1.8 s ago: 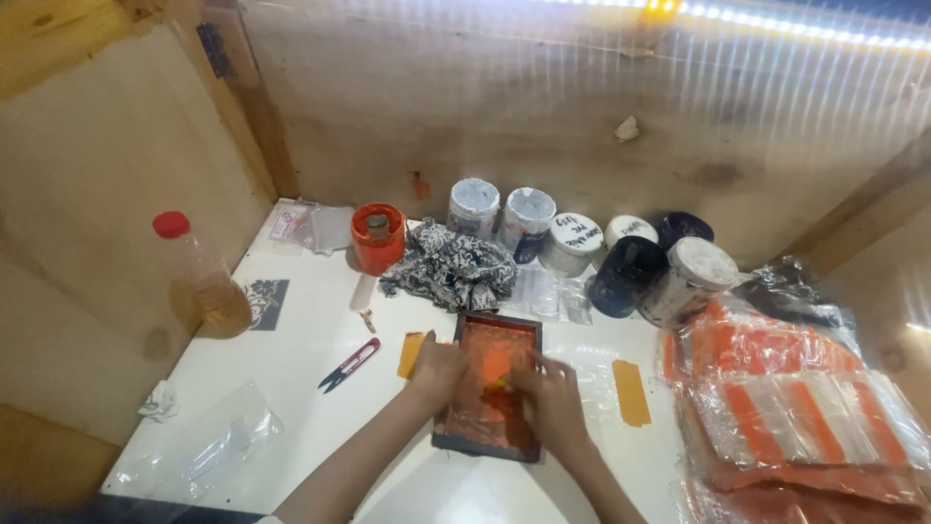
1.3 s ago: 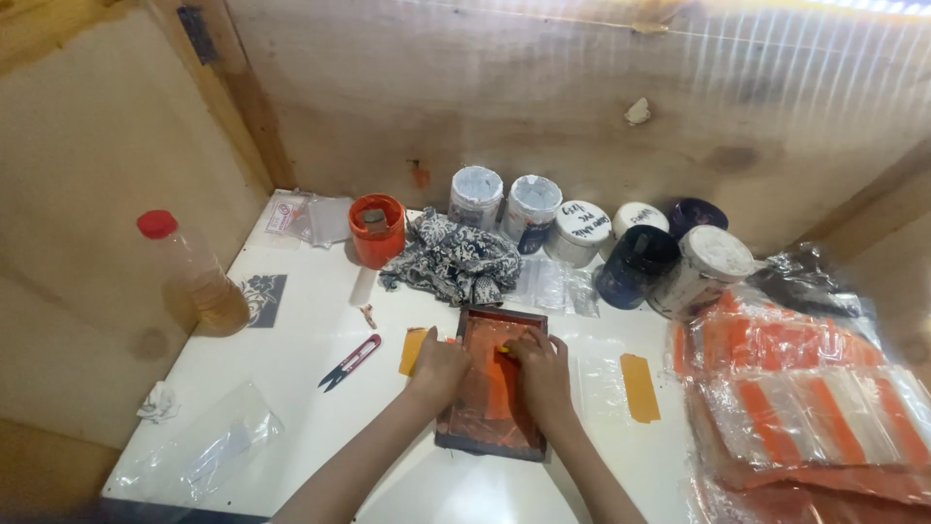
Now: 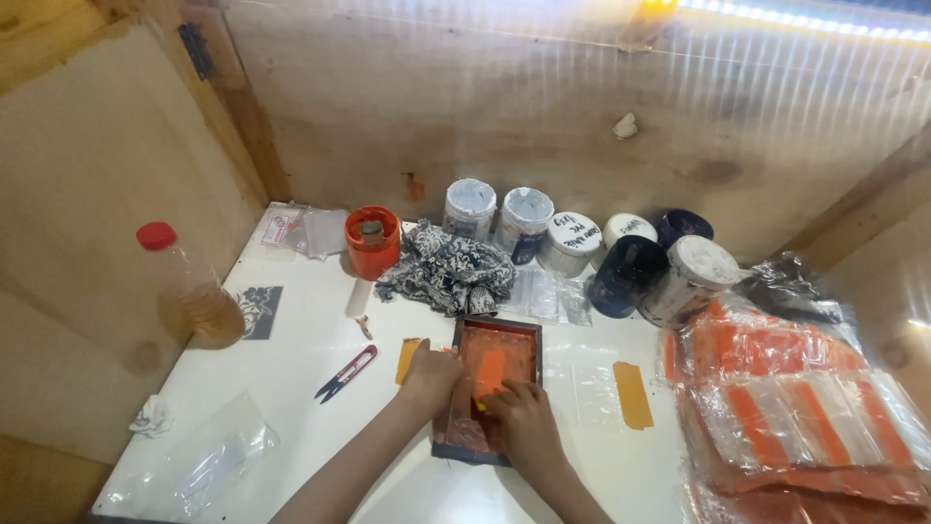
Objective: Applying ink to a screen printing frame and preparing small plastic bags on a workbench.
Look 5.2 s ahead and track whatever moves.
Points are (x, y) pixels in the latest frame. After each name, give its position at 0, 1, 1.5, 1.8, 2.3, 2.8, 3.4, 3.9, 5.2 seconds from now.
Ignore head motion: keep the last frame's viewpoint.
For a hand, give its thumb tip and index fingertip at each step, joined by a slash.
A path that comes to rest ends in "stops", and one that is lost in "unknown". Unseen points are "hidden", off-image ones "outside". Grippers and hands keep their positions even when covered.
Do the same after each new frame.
small yellow squeegee: (484, 405) (479, 393) (479, 433) (488, 357) (496, 356) (500, 384) (494, 352) (496, 352) (484, 439)
left hand: (444, 407)/(453, 373) (452, 394)/(452, 376) (444, 388)/(453, 369) (439, 387)/(452, 366) (444, 419)/(464, 359) (452, 430)/(463, 369) (456, 415)/(460, 363) (446, 445)/(456, 385) (387, 389)/(410, 358)
right hand: (486, 424)/(482, 404) (479, 414)/(480, 392) (490, 447)/(480, 433) (498, 369)/(492, 360) (517, 368)/(504, 361) (497, 396)/(499, 387) (499, 356)/(497, 351) (507, 357)/(503, 353) (477, 467)/(478, 436)

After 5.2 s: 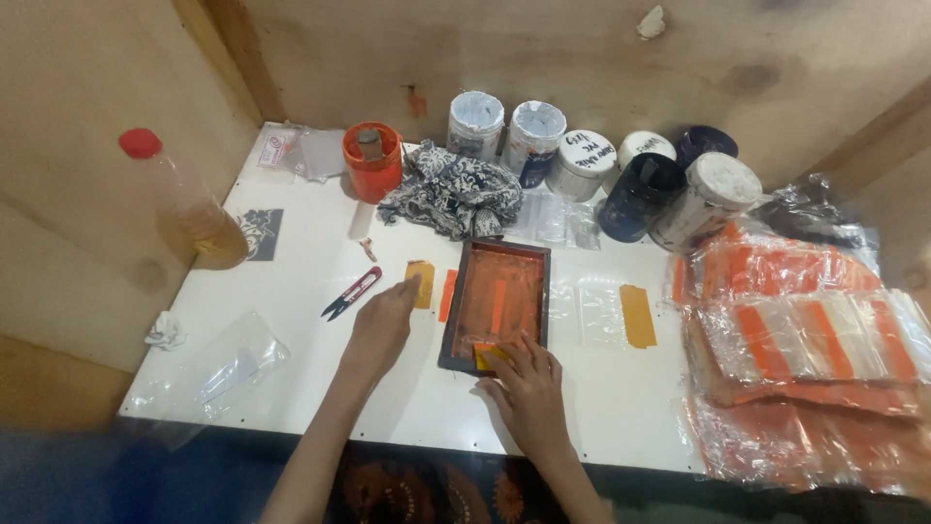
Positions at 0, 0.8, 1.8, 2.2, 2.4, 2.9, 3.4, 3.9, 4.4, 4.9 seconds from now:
wooden screen printing frame with orange ink: (499, 306) (503, 304) (533, 297) (579, 313) (562, 318) (554, 314) stops
small yellow squeegee: (489, 357) (489, 351) (551, 357) (579, 369) (558, 371) (547, 369) stops
left hand: (394, 311)/(416, 282) (406, 320)/(431, 292) stops
right hand: (482, 382)/(484, 354) (462, 363)/(469, 347) (518, 365)/(527, 353) (549, 382)/(559, 362) (529, 383)/(538, 364) (522, 381)/(527, 359) (513, 381)/(522, 359) stops

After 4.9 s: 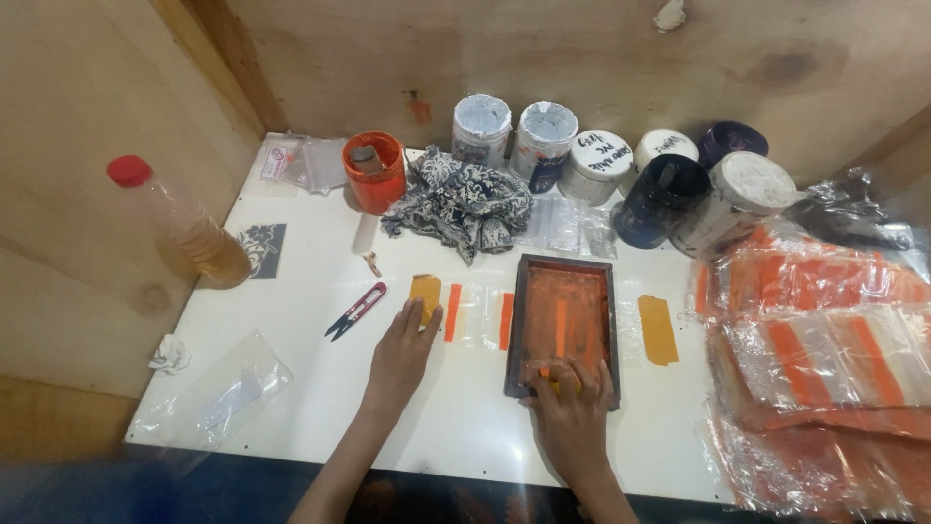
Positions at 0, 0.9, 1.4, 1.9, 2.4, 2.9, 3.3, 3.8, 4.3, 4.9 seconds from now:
small yellow squeegee: (557, 384) (557, 383) (560, 395) (563, 390) (555, 379) (558, 316) (557, 384) (556, 343) (563, 288) (560, 323)
left hand: (412, 339)/(436, 308) (407, 336)/(429, 301) (515, 415)/(500, 347) (533, 378)/(523, 309) (516, 407)/(538, 298) (509, 380)/(536, 297) (513, 393)/(528, 301) (516, 366)/(528, 302) (515, 365)/(526, 298) (519, 378)/(531, 308)
right hand: (528, 398)/(530, 372) (516, 402)/(534, 368) (516, 342)/(514, 299) (531, 416)/(541, 382) (559, 380)/(558, 375) (558, 320)/(555, 314) (569, 394)/(554, 378) (560, 356)/(552, 346) (560, 295)/(560, 292) (577, 329)/(568, 320)

